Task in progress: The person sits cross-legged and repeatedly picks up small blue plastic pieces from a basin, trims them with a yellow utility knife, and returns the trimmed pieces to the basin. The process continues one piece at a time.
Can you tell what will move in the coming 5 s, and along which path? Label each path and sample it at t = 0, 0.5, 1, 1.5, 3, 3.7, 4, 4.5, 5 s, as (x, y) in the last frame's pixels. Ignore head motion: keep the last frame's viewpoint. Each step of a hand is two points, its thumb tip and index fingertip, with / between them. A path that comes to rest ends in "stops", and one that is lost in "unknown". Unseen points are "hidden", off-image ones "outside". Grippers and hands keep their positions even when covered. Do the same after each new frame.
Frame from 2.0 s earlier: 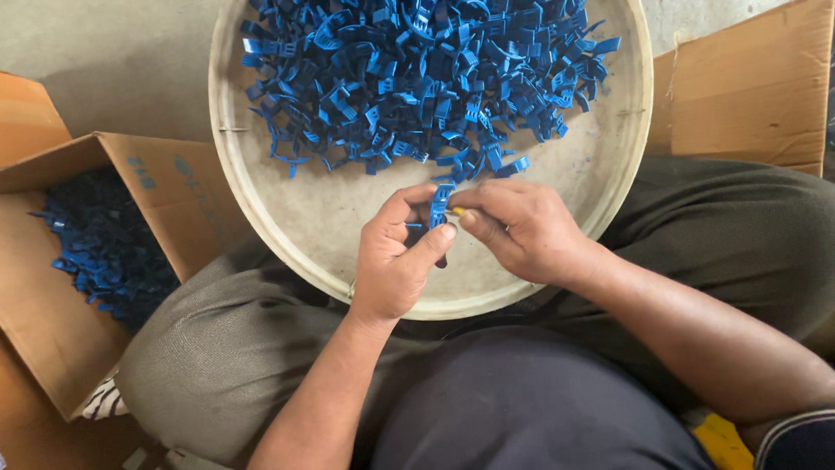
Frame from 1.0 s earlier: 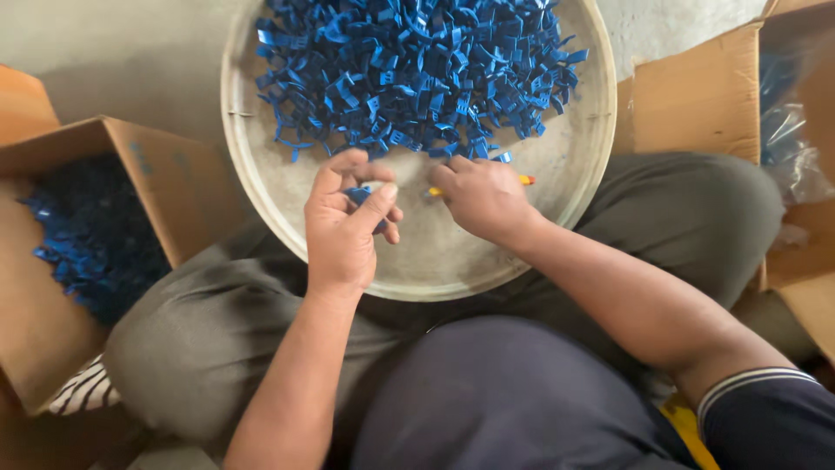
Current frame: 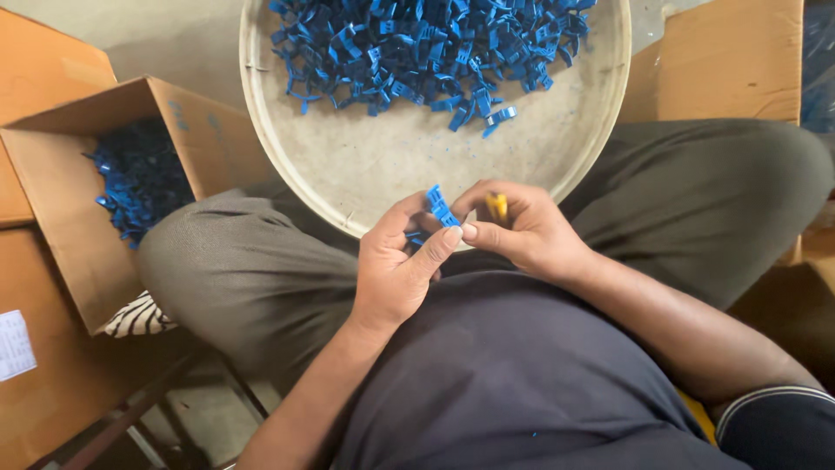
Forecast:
yellow utility knife: (497, 205) (510, 190) (485, 191) (475, 236) (476, 229) (492, 211) (483, 224) (477, 229) (488, 206)
blue plastic clip: (441, 208) (469, 228) (451, 214) (458, 227) (456, 222) (453, 220) (455, 221) (459, 226) (385, 232)
bunch of blue plastic clips: (416, 239) (422, 238) (427, 238) (432, 245) (433, 241) (431, 241) (430, 242) (433, 242) (382, 234)
left hand: (451, 235)/(441, 198) (463, 246)/(461, 220) (460, 240)/(458, 203) (462, 248)/(465, 213) (463, 245)/(461, 209) (463, 246)/(459, 207) (463, 247)/(463, 208) (464, 250)/(469, 214) (419, 224)/(397, 225)
right hand: (464, 229)/(455, 216) (479, 200)/(477, 210) (490, 207)/(476, 191) (480, 243)/(471, 224) (480, 236)/(471, 217) (495, 212)/(477, 205) (488, 224)/(478, 214) (480, 227)/(479, 235) (482, 220)/(492, 205)

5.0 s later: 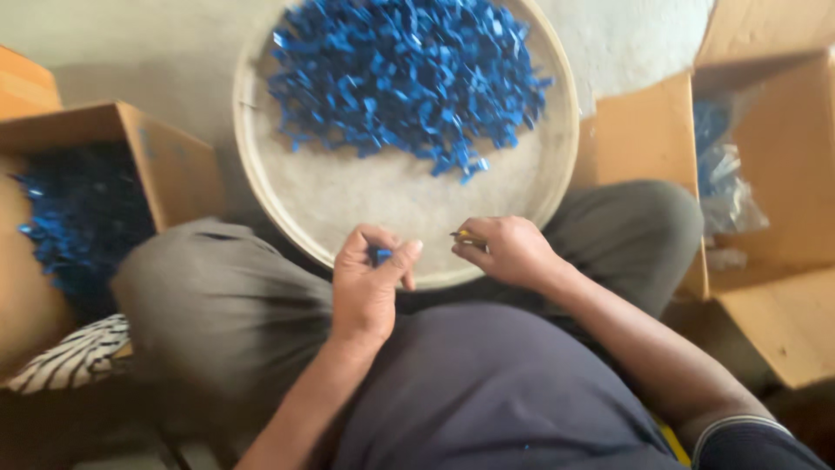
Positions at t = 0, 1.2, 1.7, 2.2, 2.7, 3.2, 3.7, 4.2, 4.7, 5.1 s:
yellow utility knife: (465, 236) (486, 217) (481, 231) (468, 239) (461, 243) (464, 233) (462, 238) (459, 245) (466, 232) (459, 240)
blue plastic clip: hidden (450, 219) (447, 233) (449, 235) (451, 238) (448, 231) (442, 238) stops
bunch of blue plastic clips: (380, 257) (413, 258) (417, 261) (420, 259) (422, 262) (422, 261) (416, 264) stops
left hand: (414, 248)/(393, 250) (450, 263)/(441, 215) (457, 263)/(458, 222) (453, 258)/(458, 226) (453, 259)/(460, 229) (457, 253)/(453, 217) (452, 259)/(448, 223) (451, 263)/(448, 226) (450, 261)/(445, 227) (453, 266)/(451, 234)
right hand: (461, 248)/(467, 235) (466, 233)/(458, 226) (456, 238)/(454, 221) (475, 248)/(462, 227) (466, 251)/(462, 236) (465, 240)/(455, 227) (466, 245)/(457, 230) (462, 251)/(457, 230) (471, 233)/(454, 234) (463, 242)/(453, 240)

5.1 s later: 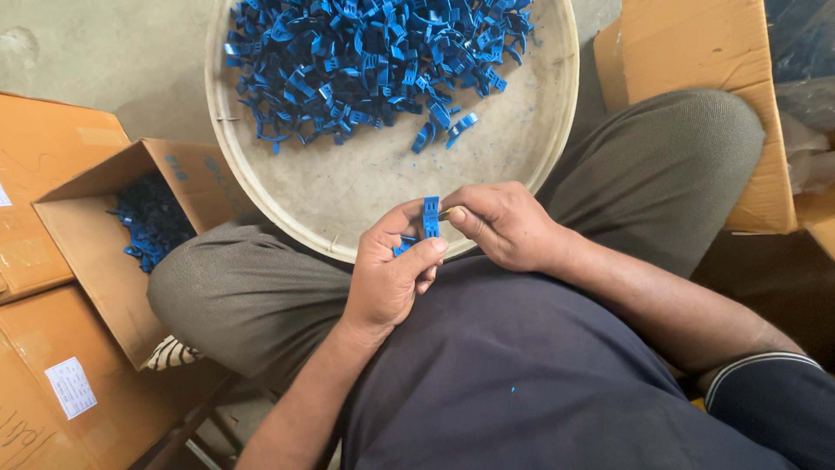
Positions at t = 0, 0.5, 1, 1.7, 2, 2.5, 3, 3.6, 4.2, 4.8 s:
yellow utility knife: (447, 213) (445, 222) (462, 142) (474, 169) (467, 186) (454, 201) (441, 210) (460, 96) (485, 182) (479, 171)
blue plastic clip: (431, 217) (421, 211) (375, 212) hidden hidden hidden hidden hidden hidden hidden
blue plastic clip: (423, 137) (423, 137) (423, 137) (410, 179) (412, 196) (422, 201) (429, 207) (372, 218) hidden hidden
bunch of blue plastic clips: (403, 245) (394, 240) (389, 240) (409, 239) (404, 232) (407, 227) (413, 230) (383, 234) (417, 219) (417, 222)
left hand: (441, 241)/(442, 207) (429, 235)/(428, 202) (388, 213)/(383, 188) (409, 217)/(425, 182) (422, 225)/(429, 183) (434, 227)/(434, 188) (439, 231)/(439, 196) (397, 228)/(394, 198) (445, 212)/(446, 184) (448, 227)/(446, 190)
right hand: (450, 215)/(442, 213) (456, 214)/(465, 240) (453, 158)/(461, 146) (442, 188)/(444, 174) (438, 202)/(434, 191) (460, 207)/(440, 196) (449, 220)/(438, 199) (459, 105)/(456, 89) (453, 198)/(455, 190) (450, 185)/(448, 179)

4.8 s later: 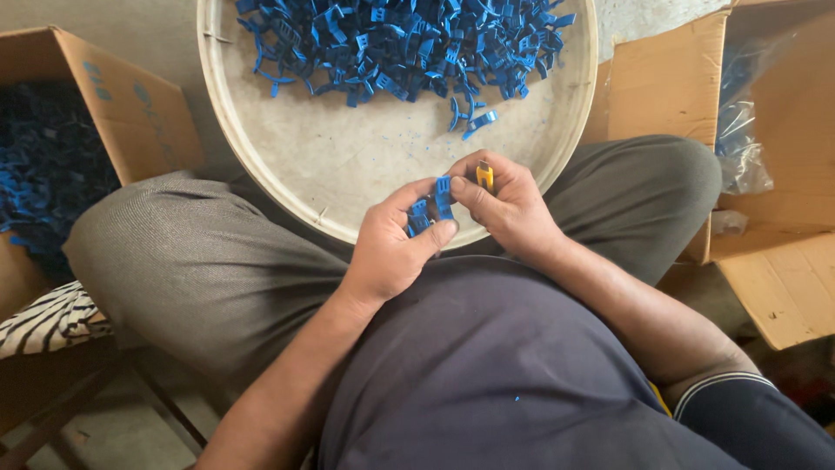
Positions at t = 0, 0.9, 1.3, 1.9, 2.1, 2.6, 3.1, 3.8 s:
yellow utility knife: (484, 178) (493, 202) (488, 202) (457, 213) (458, 214) (507, 161) (461, 132) (485, 184)
blue plastic clip: (442, 197) (446, 201) (446, 200) (442, 204) (443, 204) (396, 197) hidden hidden
blue plastic clip: (454, 114) (454, 114) (454, 114) (454, 114) (454, 114) (454, 114) (439, 145) (444, 196)
bunch of blue plastic clips: (417, 218) (412, 218) (418, 221) (413, 221) (414, 223) (386, 220) (387, 219) (418, 214)
left hand: (452, 226)/(450, 190) (449, 214)/(443, 191) (450, 224)/(450, 189) (444, 226)/(448, 195) (443, 227)/(449, 197) (410, 215)/(401, 191) (420, 212)/(416, 211) (450, 223)/(448, 194)
right hand: (454, 186)/(450, 181) (467, 202)/(471, 203) (461, 218)/(460, 213) (458, 224)/(452, 205) (458, 224)/(452, 203) (474, 168)/(480, 142) (445, 138)/(453, 137) (453, 197)/(447, 173)

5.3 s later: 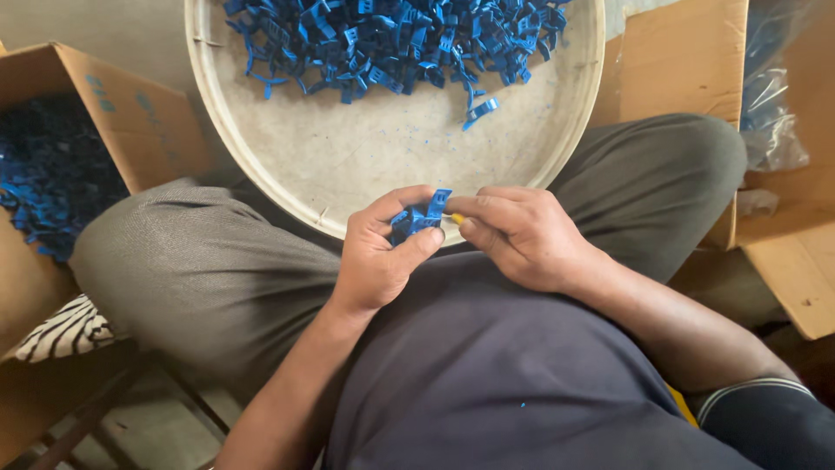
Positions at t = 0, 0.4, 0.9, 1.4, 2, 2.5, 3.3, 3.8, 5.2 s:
yellow utility knife: (455, 218) (454, 217) (456, 207) (457, 221) (454, 231) (454, 219) (455, 218) (446, 227) (500, 188)
blue plastic clip: (437, 206) (441, 211) (438, 206) (435, 214) (448, 226) (445, 213) (449, 218) (446, 221) hidden
blue plastic clip: (480, 111) (480, 111) (480, 111) (480, 111) (480, 111) (480, 111) (480, 111) (480, 111) (467, 179)
bunch of blue plastic clips: (411, 222) (410, 224) (406, 224) (401, 230) (412, 236) (410, 230) (413, 235) (411, 236) (400, 205)
left hand: (437, 234)/(439, 197) (438, 236)/(438, 203) (435, 232)/(428, 197) (429, 238)/(423, 201) (437, 250)/(437, 217) (437, 242)/(432, 205) (442, 246)/(438, 211) (438, 246)/(432, 213) (441, 223)/(428, 183)
right hand: (465, 227)/(451, 205) (464, 226)/(454, 209) (464, 214)/(441, 204) (464, 228)/(446, 211) (463, 242)/(457, 222) (462, 230)/(455, 204) (460, 222)/(453, 213) (456, 224)/(446, 237) (487, 185)/(485, 177)

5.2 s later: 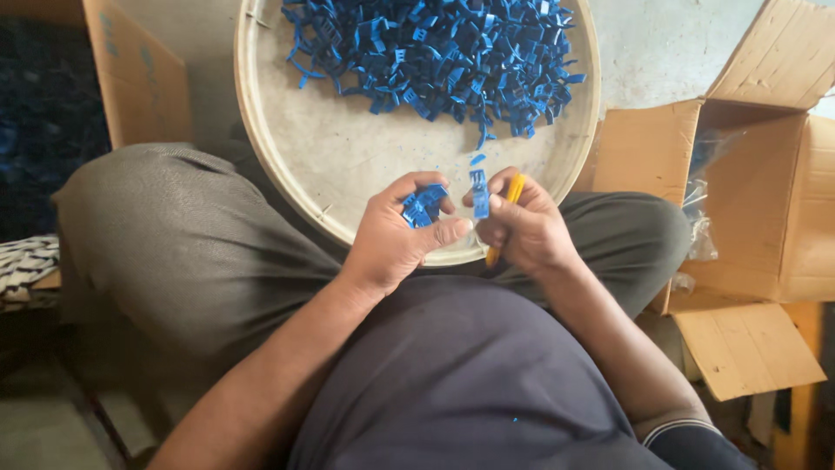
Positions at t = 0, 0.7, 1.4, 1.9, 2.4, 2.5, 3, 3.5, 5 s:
yellow utility knife: (509, 206) (490, 217) (524, 189) (511, 207) (496, 239) (496, 240) (486, 246) (487, 246) (497, 229)
blue plastic clip: (480, 193) (462, 204) (484, 218) (482, 219) (482, 234) (480, 235) (483, 237) (483, 240) (488, 226)
bunch of blue plastic clips: (421, 205) (430, 215) (451, 238) (445, 234) (442, 239) (440, 240) (442, 243) (443, 246) (448, 237)
left hand: (459, 226)/(449, 190) (459, 230)/(452, 203) (483, 272)/(482, 213) (476, 258)/(477, 217) (468, 264)/(472, 224) (467, 262)/(472, 225) (474, 266)/(473, 234) (472, 265)/(470, 238) (483, 247)/(474, 222)
right hand: (498, 201)/(496, 194) (471, 220)/(457, 202) (484, 203)/(484, 193) (513, 214)/(489, 198) (499, 248)/(490, 228) (497, 249)/(489, 228) (492, 254)/(489, 233) (491, 256)/(491, 234) (501, 236)/(489, 220)

